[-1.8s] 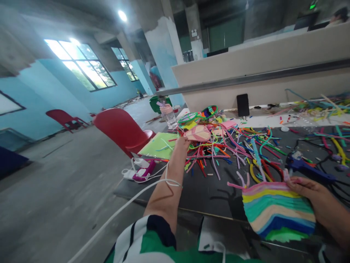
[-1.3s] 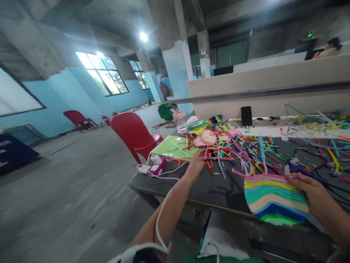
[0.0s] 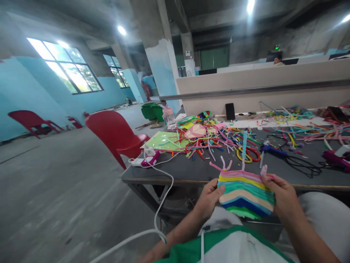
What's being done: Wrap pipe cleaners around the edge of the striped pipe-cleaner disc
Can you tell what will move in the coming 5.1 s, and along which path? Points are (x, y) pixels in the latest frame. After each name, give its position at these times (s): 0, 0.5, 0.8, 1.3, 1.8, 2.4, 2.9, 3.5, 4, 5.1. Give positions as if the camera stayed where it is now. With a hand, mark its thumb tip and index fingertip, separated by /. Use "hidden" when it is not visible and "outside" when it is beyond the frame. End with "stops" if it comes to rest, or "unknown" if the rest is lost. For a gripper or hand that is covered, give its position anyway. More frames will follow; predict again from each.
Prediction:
striped pipe-cleaner disc with blue handle: (246, 194) (245, 192) (246, 190) (246, 191) (243, 194) (241, 195) (241, 197) (237, 192) (226, 188) (230, 178)
left hand: (224, 187)/(229, 180) (225, 186)/(228, 179) (225, 183)/(229, 177) (222, 177)/(227, 175) (223, 176)/(224, 174) (222, 177)/(223, 177) (220, 176)/(223, 176) (220, 173)/(223, 174) (228, 169)/(222, 172) (252, 166)/(258, 162)
right hand: (261, 176)/(262, 175) (263, 177)/(264, 177) (266, 176)/(267, 178) (265, 177)/(267, 178) (262, 178)/(264, 180) (259, 180)/(260, 180) (257, 181)/(260, 180) (255, 181)/(255, 183) (264, 182)/(259, 179) (249, 175)/(248, 176)

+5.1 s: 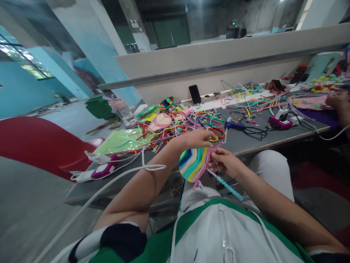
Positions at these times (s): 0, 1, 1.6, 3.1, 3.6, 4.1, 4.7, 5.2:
striped pipe-cleaner disc with blue handle: (195, 162) (202, 152) (199, 138) (198, 148) (199, 148) (200, 149) (200, 150) (202, 152)
left hand: (212, 145)/(217, 140) (199, 167)/(201, 168) (197, 156)/(197, 154) (202, 165)/(201, 169) (201, 166)/(200, 169) (204, 169)/(202, 171) (203, 169)/(202, 171) (202, 170)/(205, 171)
right hand: (211, 155)/(211, 155) (218, 157)/(217, 159) (221, 155)/(217, 152) (217, 165)/(215, 163) (221, 162)/(218, 160) (219, 162)/(216, 165) (219, 163)/(215, 164) (219, 166)/(216, 169)

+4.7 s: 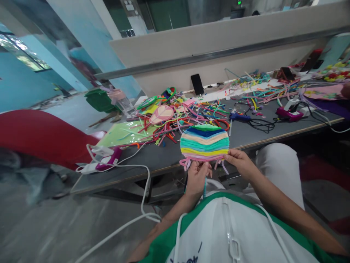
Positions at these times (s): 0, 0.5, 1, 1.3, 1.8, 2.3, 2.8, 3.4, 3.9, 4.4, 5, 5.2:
striped pipe-cleaner disc with blue handle: (205, 142) (207, 144) (208, 145) (208, 145) (202, 143) (204, 145) (203, 145) (197, 141) (192, 142) (190, 143) (183, 142) (161, 141)
left hand: (207, 163)/(206, 165) (207, 163)/(209, 164) (204, 162)/(212, 168) (210, 166)/(212, 165) (208, 161)/(209, 169) (209, 162)/(211, 171) (207, 160)/(209, 170) (200, 155)/(200, 164) (196, 156)/(198, 167) (198, 159)/(202, 168) (190, 158)/(193, 165) (172, 155)/(174, 161)
right hand: (224, 156)/(220, 158) (225, 159)/(221, 162) (225, 159)/(222, 160) (225, 157)/(222, 161) (228, 152)/(219, 156) (225, 157)/(221, 161) (225, 158)/(218, 155) (218, 153)/(212, 152) (210, 153)/(211, 155) (213, 150)/(212, 152) (207, 155)/(204, 151) (211, 144)/(206, 138)

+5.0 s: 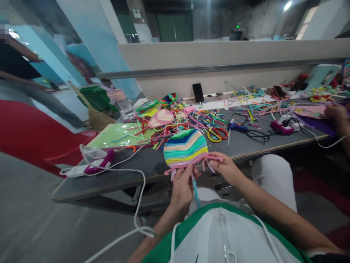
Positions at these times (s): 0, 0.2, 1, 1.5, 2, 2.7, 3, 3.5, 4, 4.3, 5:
striped pipe-cleaner disc with blue handle: (186, 148) (164, 146) (143, 146) (159, 140) (174, 137) (190, 131) (197, 134) (190, 131) (193, 133) (185, 130) (190, 126)
scissors with red and yellow handles: (214, 131) (214, 131) (215, 127) (226, 136) (232, 168) (251, 176) (248, 175) (244, 173) (243, 171) (234, 160) (221, 144)
left hand: (191, 164)/(194, 172) (174, 161)/(175, 167) (152, 158)/(156, 166) (165, 155)/(167, 161) (177, 156)/(178, 164) (189, 149)/(186, 160) (194, 151)/(192, 161) (192, 148)/(191, 159) (196, 149)/(195, 158) (189, 140)/(189, 144) (200, 140)/(203, 140)
right hand: (209, 163)/(205, 158) (211, 152)/(206, 145) (217, 127)/(218, 125) (229, 148)/(223, 140) (225, 173)/(221, 164) (247, 179)/(243, 178) unknown

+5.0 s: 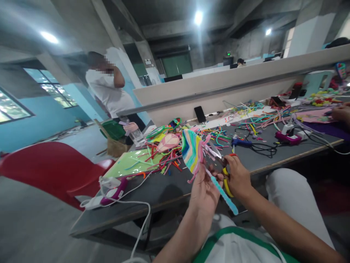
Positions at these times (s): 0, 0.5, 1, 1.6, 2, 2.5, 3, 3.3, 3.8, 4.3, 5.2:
striped pipe-cleaner disc with blue handle: (192, 150) (207, 153) (215, 162) (214, 162) (207, 157) (213, 158) (217, 160) (214, 160) (186, 157) (215, 154) (209, 174)
scissors with red and yellow handles: (224, 164) (226, 162) (223, 158) (222, 157) (228, 165) (226, 160) (225, 158) (223, 160) (248, 166) (250, 142) (234, 164)
left hand: (202, 163)/(205, 162) (212, 168)/(213, 170) (214, 175)/(210, 182) (210, 172)/(206, 181) (201, 171)/(199, 184) (207, 174)/(205, 186) (210, 178)/(207, 188) (209, 174)/(207, 186) (203, 169)/(210, 177) (223, 179)/(226, 191) (199, 179)/(181, 158)
right hand: (225, 171)/(223, 158) (227, 166)/(225, 154) (228, 165)/(225, 155) (229, 163)/(225, 158) (232, 169)/(227, 159) (231, 164)/(227, 155) (230, 162)/(224, 153) (231, 163)/(224, 156) (241, 169)/(242, 161) (242, 150)/(239, 141) (231, 171)/(228, 167)

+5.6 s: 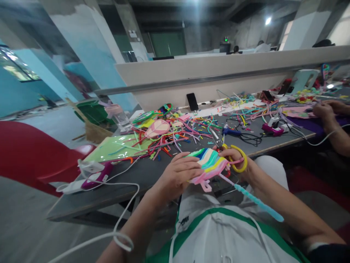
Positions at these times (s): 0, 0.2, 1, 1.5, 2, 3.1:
striped pipe-cleaner disc with blue handle: (208, 164) (208, 159) (194, 146) (190, 145) (190, 145) (182, 159)
scissors with red and yellow handles: (226, 149) (229, 138) (222, 176) (217, 175) (217, 174) (211, 144)
left hand: (194, 174)/(205, 172) (196, 176)/(207, 173) (193, 162)/(198, 153) (197, 159)/(204, 149) (200, 157)/(206, 148) (159, 150)/(161, 146)
right hand: (219, 154)/(214, 149) (226, 141)/(221, 138) (218, 180)/(216, 170) (211, 177)/(210, 174) (211, 174)/(212, 176) (211, 144)/(206, 137)

